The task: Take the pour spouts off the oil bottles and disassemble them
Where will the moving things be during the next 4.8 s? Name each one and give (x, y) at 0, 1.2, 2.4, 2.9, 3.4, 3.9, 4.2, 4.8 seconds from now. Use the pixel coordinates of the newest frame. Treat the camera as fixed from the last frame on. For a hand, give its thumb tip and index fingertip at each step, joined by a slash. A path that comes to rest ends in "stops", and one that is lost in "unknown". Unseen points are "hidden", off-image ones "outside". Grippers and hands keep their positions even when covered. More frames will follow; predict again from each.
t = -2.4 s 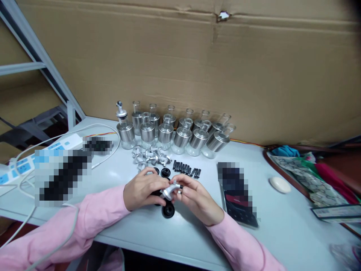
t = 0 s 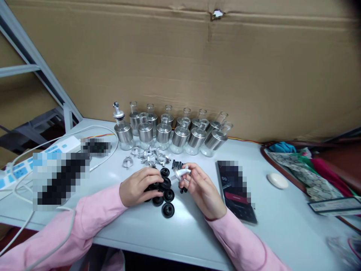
silver pour spout: (180, 174) (171, 189) (171, 179) (167, 182) (165, 186) (166, 189) (166, 189) (170, 182)
round black stopper: hidden (163, 198) (170, 187) (167, 190) (165, 194) (166, 198) (166, 198) (169, 192)
left hand: (161, 192)/(163, 182) (157, 210)/(172, 185) (168, 194)/(170, 179) (164, 195)/(159, 193) (160, 199)/(156, 199) (162, 201)/(156, 202) (162, 201)/(155, 202) (166, 200)/(168, 183)
right hand: (192, 171)/(184, 170) (180, 185)/(176, 185) (175, 193)/(171, 180) (173, 198)/(165, 183) (171, 202)/(164, 189) (174, 205)/(168, 198) (172, 206)/(170, 199) (170, 198)/(173, 190)

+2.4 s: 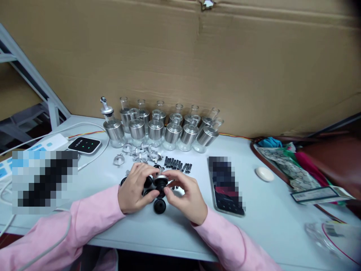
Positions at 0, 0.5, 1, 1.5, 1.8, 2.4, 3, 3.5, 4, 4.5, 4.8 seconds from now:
silver pour spout: (161, 175) (157, 178) (156, 182) (157, 185) (157, 185) (160, 178) (154, 175) (154, 175) (152, 176) (155, 176) (165, 176)
round black stopper: (161, 183) (158, 187) (156, 190) (157, 194) (157, 194) (159, 188) (149, 188) (148, 187) (146, 183) (149, 184) (153, 185)
left hand: (158, 190)/(160, 175) (154, 191)/(150, 190) (151, 196)/(147, 195) (153, 197)/(146, 198) (153, 197)/(146, 198) (156, 196)/(159, 180) (151, 188)/(158, 183) (148, 188)/(157, 184) (145, 184)/(152, 176) (151, 182)/(158, 179) (164, 183)/(169, 181)
right hand: (165, 189)/(161, 176) (163, 194)/(155, 180) (162, 198)/(154, 185) (164, 201)/(158, 194) (162, 202)/(160, 195) (160, 194)/(163, 186) (179, 169)/(174, 167) (182, 171)/(181, 171) (186, 167)/(186, 168) (186, 161)/(182, 167) (183, 162)/(180, 164)

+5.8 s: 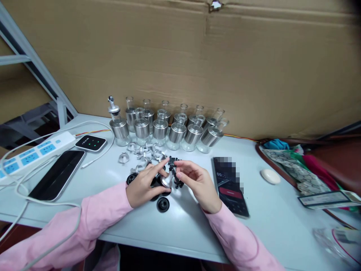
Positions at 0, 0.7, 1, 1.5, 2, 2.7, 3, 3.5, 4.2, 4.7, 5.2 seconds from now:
silver pour spout: (167, 179) (167, 178) (167, 178) (167, 179) (165, 180) (166, 180) (167, 183) (167, 184) (167, 183) (169, 178) (175, 168)
black spout lever: (174, 171) (175, 172) (179, 169) (177, 169) (173, 173) (173, 173) (173, 176) (173, 178) (172, 174) (174, 169) (182, 162)
left hand: (170, 188)/(170, 159) (170, 187)/(175, 165) (169, 186)/(170, 158) (170, 188)/(172, 160) (165, 186)/(172, 167) (169, 188)/(175, 166) (167, 191)/(173, 169) (168, 193)/(175, 172) (168, 193)/(173, 169) (143, 136)/(135, 117) (145, 131)/(136, 115)
right hand: (177, 173)/(175, 165) (178, 171)/(177, 169) (182, 169)/(182, 166) (180, 170)/(180, 168) (174, 175)/(174, 172) (176, 179)/(172, 169) (176, 184)/(167, 173) (173, 187)/(168, 174) (174, 182)/(163, 182) (177, 176)/(170, 163) (184, 168)/(180, 157)

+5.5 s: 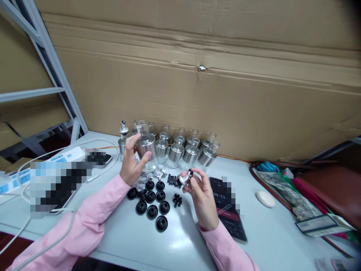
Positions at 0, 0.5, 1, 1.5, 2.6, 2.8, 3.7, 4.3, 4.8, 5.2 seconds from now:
silver pour spout: (184, 178) (185, 173) (183, 171) (181, 175) (142, 121) (142, 118) (146, 129) stops
round black stopper: (182, 182) (185, 178) (181, 177) (179, 179) (142, 129) (142, 124) (146, 134) stops
black spout lever: (190, 173) (187, 166) (187, 164) (185, 168) (143, 113) (143, 112) (146, 124) stops
glass oil bottle with steel sleeve: (147, 148) (162, 209) (164, 214) (163, 214) (147, 151) (145, 141) (146, 147) stops
silver pour spout: (129, 173) (129, 173) (129, 173) (129, 173) hidden hidden hidden (130, 167) (174, 193) (171, 193)
left hand: (149, 153)/(139, 136) (162, 207)/(164, 185) (168, 213)/(170, 193) (168, 213)/(173, 195) (150, 151)/(140, 135) (149, 141)/(139, 128) (147, 150)/(139, 135) (128, 174)/(135, 164) (164, 194)/(173, 193) (164, 193)/(168, 193)
right hand: (193, 177)/(190, 170) (191, 177)/(192, 169) (179, 192)/(185, 171) (178, 191)/(182, 177) (198, 178)/(199, 170) (200, 178)/(201, 171) (196, 178)/(197, 173) (192, 179)/(194, 174) (176, 188)/(174, 183) (176, 189)/(172, 186)

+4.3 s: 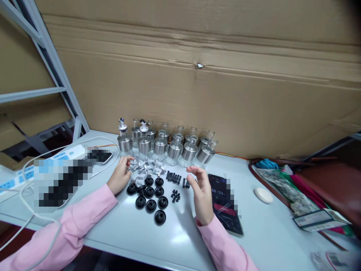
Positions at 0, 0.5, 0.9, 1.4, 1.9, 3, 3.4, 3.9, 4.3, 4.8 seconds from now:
silver pour spout: (129, 164) (169, 188) (168, 190) (166, 188) (165, 190) (165, 189) (166, 191) (167, 193) (165, 194) (180, 186)
left hand: (127, 172)/(134, 161) (162, 190)/(170, 188) (162, 189)/(166, 189) (157, 187)/(160, 190) (157, 187)/(161, 190) (158, 188)/(161, 190) (158, 189)/(162, 190) (158, 188)/(163, 191) (159, 188)/(164, 190) (164, 200)/(167, 202)
right hand: (189, 175)/(191, 170) (173, 184)/(171, 179) (173, 184)/(170, 182) (174, 187)/(173, 192) (180, 190)/(173, 190) (178, 185)/(177, 184) (173, 183)/(171, 183) (175, 181)/(167, 180) (175, 185)/(166, 186) (187, 173)/(180, 178)

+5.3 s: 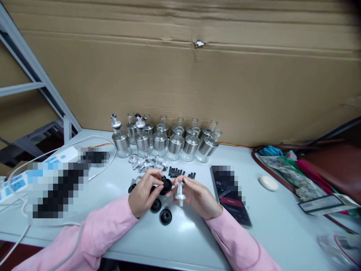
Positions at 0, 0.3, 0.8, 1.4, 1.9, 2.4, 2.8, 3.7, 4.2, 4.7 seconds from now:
silver pour spout: (180, 193) (186, 186) (187, 180) (177, 178) (170, 174) (169, 180) (170, 182) (168, 184) (169, 186) (171, 181)
round black stopper: (165, 185) (168, 182) (170, 184) (171, 181) (170, 181) (169, 186) (170, 188) (168, 193) stops
left hand: (159, 185)/(162, 186) (160, 184)/(166, 182) (163, 187)/(164, 187) (160, 185)/(160, 187) (165, 189)/(163, 193) (166, 193)/(166, 178) (165, 194)/(169, 181) (166, 198)/(165, 191) (165, 196)/(167, 192) (163, 197)/(176, 189)
right hand: (184, 179)/(178, 185) (189, 173)/(183, 178) (194, 170)/(187, 172) (188, 174)/(180, 174) (172, 189)/(172, 174) (171, 193)/(173, 182) (173, 198)/(170, 180) (171, 200)/(169, 188) (172, 197)/(170, 189) (178, 188)/(176, 183)

